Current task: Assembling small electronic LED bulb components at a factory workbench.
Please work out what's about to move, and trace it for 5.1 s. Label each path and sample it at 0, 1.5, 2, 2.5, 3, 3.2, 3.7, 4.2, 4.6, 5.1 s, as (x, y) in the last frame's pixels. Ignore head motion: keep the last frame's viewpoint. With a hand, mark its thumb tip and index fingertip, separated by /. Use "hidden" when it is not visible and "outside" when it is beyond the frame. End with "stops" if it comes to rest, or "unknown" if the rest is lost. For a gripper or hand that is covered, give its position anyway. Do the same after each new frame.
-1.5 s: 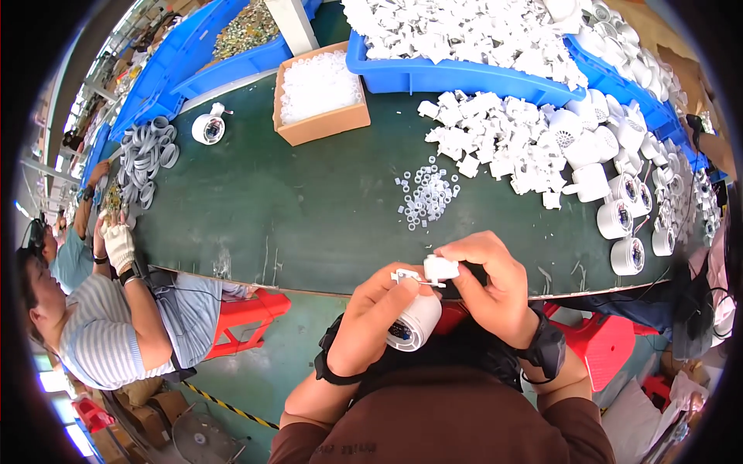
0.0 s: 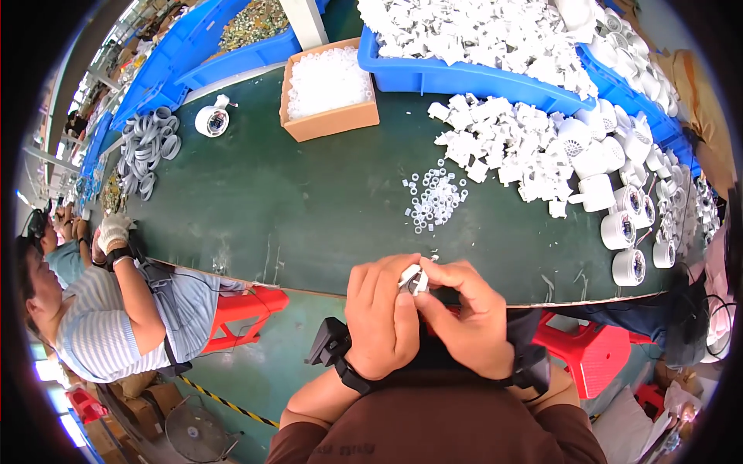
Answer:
white round lamp housing with wire: (406, 290) (401, 292) (395, 293) (383, 301) (217, 157) stops
white round lamp housing with wire: (618, 230) (618, 230) (618, 230) (618, 230) (627, 226) (625, 225) (493, 279) (417, 292) (404, 288) (416, 299)
small white plastic hinge cover: (420, 282) (413, 275) (414, 272) (396, 279) (219, 136) stops
left hand: (407, 292)/(412, 259) (409, 284)/(409, 257) (411, 284)/(403, 265) (400, 290)/(398, 277) (330, 245)/(305, 210) (371, 256)/(360, 221) (460, 304)/(448, 246) (430, 292)/(420, 255) (404, 276)/(405, 261) (415, 286)/(416, 273)
right hand: (421, 301)/(422, 262) (437, 277)/(428, 265) (415, 273)/(408, 262) (414, 280)/(405, 269) (607, 231)/(638, 218) (608, 229)/(634, 215) (476, 302)/(510, 251) (436, 291)/(436, 255) (423, 275)/(423, 264) (430, 282)/(423, 277)

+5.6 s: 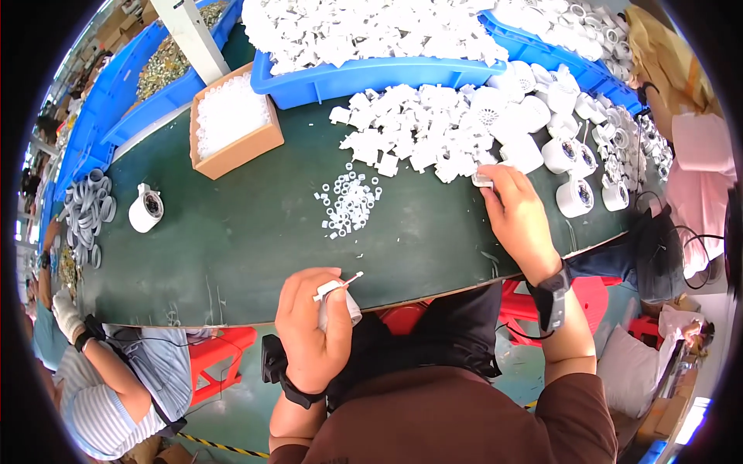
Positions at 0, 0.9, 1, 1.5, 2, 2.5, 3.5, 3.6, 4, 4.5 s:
white round lamp housing with wire: (340, 307) (337, 314) (325, 309) (318, 295) (316, 319) (306, 321) (320, 313) (318, 314) (321, 311) (312, 306)
small white plastic hinge cover: (483, 180) (371, 271) (356, 291) (327, 286) (318, 299) (321, 304) (326, 297) (323, 298) (323, 296) (327, 286)
left hand: (337, 290)/(338, 285) (344, 296)/(346, 281) (334, 290)/(330, 269) (340, 299)/(334, 259) (345, 297)/(331, 273) (342, 310)/(338, 286) (347, 295)/(337, 272) (349, 295)/(335, 275) (350, 291)/(334, 278) (322, 288)/(306, 270)
right hand: (492, 189)/(485, 173) (387, 287)/(374, 250) (378, 301)/(363, 264) (354, 303)/(344, 272) (350, 297)/(342, 274) (365, 267)/(361, 264) (351, 289)/(338, 280) (350, 287)/(338, 280) (348, 277)/(339, 269) (345, 290)/(335, 275)

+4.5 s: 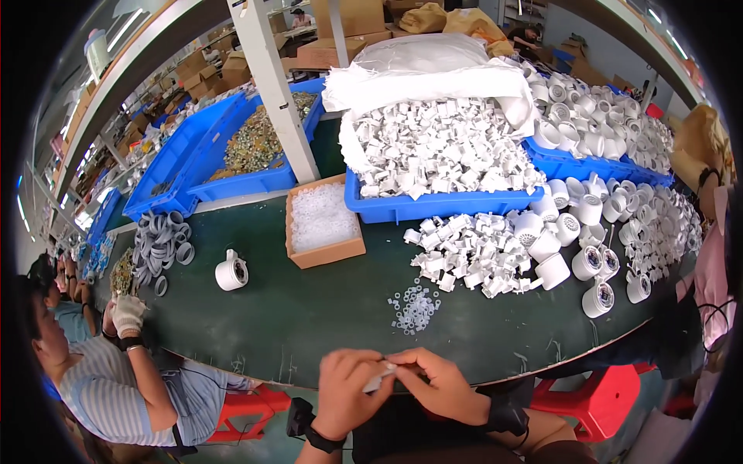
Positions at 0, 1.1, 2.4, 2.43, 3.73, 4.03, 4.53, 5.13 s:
white round lamp housing with wire: (374, 382) (204, 261) stops
white round lamp housing with wire: (598, 300) (457, 358) (388, 389) (383, 389) (414, 406) (405, 405) (383, 422) (380, 405)
small white plastic hinge cover: (388, 369) (237, 275) hidden hidden hidden hidden hidden hidden
small white plastic hinge cover: hidden hidden hidden hidden (425, 365) (411, 366) (396, 386) (408, 356)
left hand: (379, 372)/(370, 356) (424, 398)/(414, 360) (387, 380)/(386, 372) (382, 379)/(383, 371) (419, 398)/(422, 388) (398, 396)/(407, 391) (362, 401)/(382, 407) (367, 381)/(390, 386)
right hand: (399, 374)/(393, 363) (450, 382)/(472, 333) (433, 368)/(430, 358) (442, 359)/(441, 349) (432, 370)/(416, 360) (420, 382)/(404, 356) (413, 402)/(389, 393) (410, 370)/(395, 336)

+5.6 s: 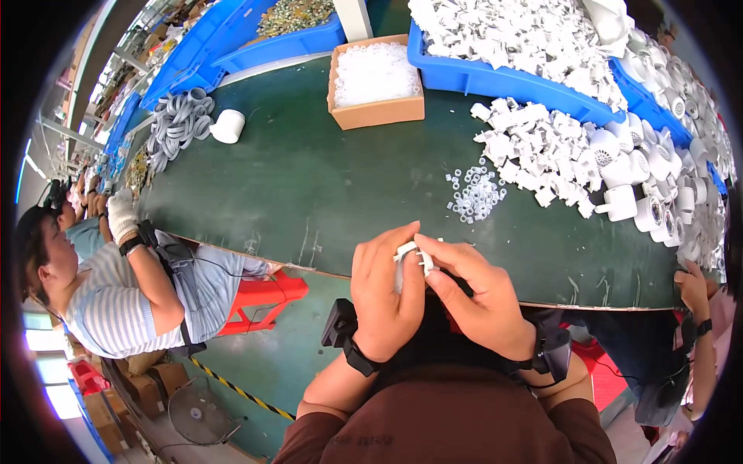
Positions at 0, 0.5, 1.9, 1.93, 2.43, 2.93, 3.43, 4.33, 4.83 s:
white round lamp housing with wire: (405, 273) (409, 261) (422, 293) (423, 292) (428, 281) (428, 286) (427, 283) (428, 287) (426, 294)
small white plastic hinge cover: (426, 262) (427, 253) (440, 272) (440, 271) (437, 267) (447, 265) (443, 264) (447, 270) (449, 273)
left hand: (412, 257)/(414, 230) (411, 258)/(416, 230) (465, 268)/(454, 246) (465, 266)/(454, 244) (467, 261)/(456, 245) (470, 260)/(459, 241) (464, 264)/(456, 244) (475, 259)/(461, 246) (465, 265)/(459, 254)
right hand: (431, 279)/(422, 237) (429, 273)/(427, 234) (503, 217)/(501, 212) (503, 223)/(501, 216) (479, 248)/(471, 244) (486, 245)/(478, 239) (480, 250)/(472, 238) (473, 234)/(471, 237) (475, 243)/(466, 242)

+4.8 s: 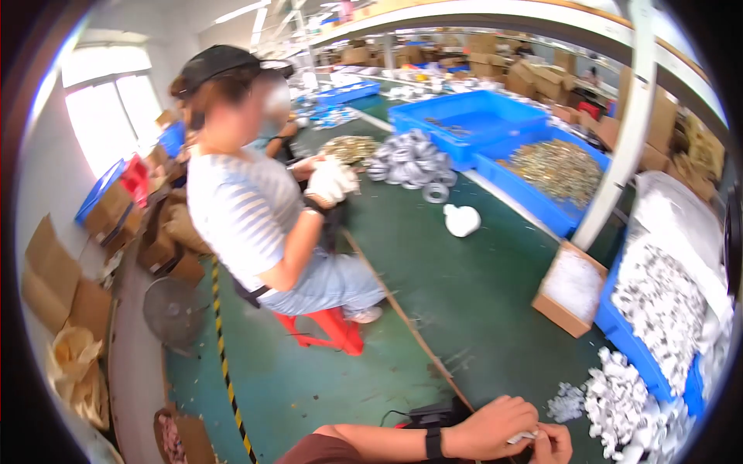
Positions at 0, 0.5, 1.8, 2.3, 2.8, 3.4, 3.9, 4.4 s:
white round lamp housing with wire: (518, 437) (523, 272) stops
white round lamp housing with wire: hidden hidden hidden hidden hidden hidden (531, 440) (513, 439)
white round lamp housing with wire: hidden (649, 461) hidden (637, 463) (625, 457) stops
small white plastic hinge cover: (528, 435) (482, 259) hidden hidden hidden hidden hidden hidden
left hand: (525, 438)/(531, 428) (472, 349)/(472, 313) (496, 394)/(509, 378) (496, 390)/(506, 379) (498, 392)/(507, 381) (498, 400)/(510, 391) (507, 449)/(528, 422) (502, 436)/(513, 422)
right hand: (540, 429)/(535, 424) (604, 450)/(619, 444) (651, 447)/(665, 443) (632, 458)/(652, 451) unknown

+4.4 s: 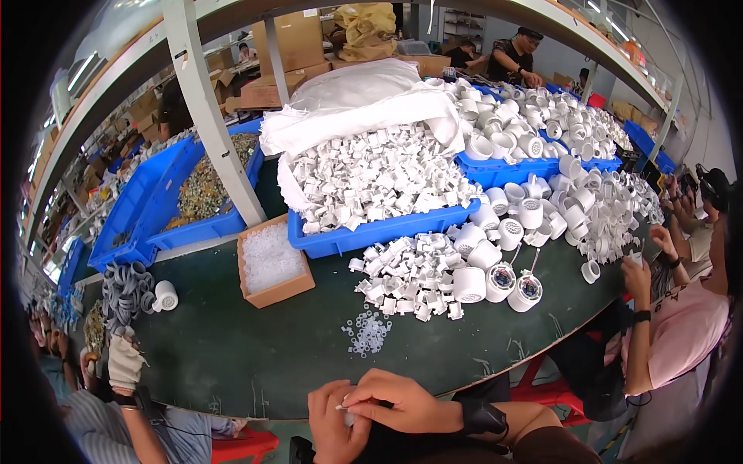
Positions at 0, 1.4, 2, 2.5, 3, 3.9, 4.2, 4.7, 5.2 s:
white round lamp housing with wire: (349, 414) (343, 409) (343, 411) (342, 409) (374, 414) (338, 398) (341, 399) (335, 413) (332, 407)
small white plastic hinge cover: hidden (441, 317) (420, 311) (429, 293) (387, 378) (350, 392) (346, 391) (335, 399) (335, 392)
left hand: (361, 406)/(353, 391) (354, 400)/(352, 390) (350, 402)/(350, 397) (348, 401)/(349, 396) (391, 400)/(390, 387) (347, 399)/(343, 374) (354, 400)/(348, 377) (355, 402)/(345, 385) (350, 395)/(340, 383)
right hand: (355, 412)/(344, 400) (363, 396)/(359, 390) (432, 317)/(424, 303) (436, 300)/(432, 286) (397, 388)/(387, 366) (367, 405)/(353, 379) (362, 404)/(354, 379) (366, 402)/(353, 382) (373, 355)/(370, 351)

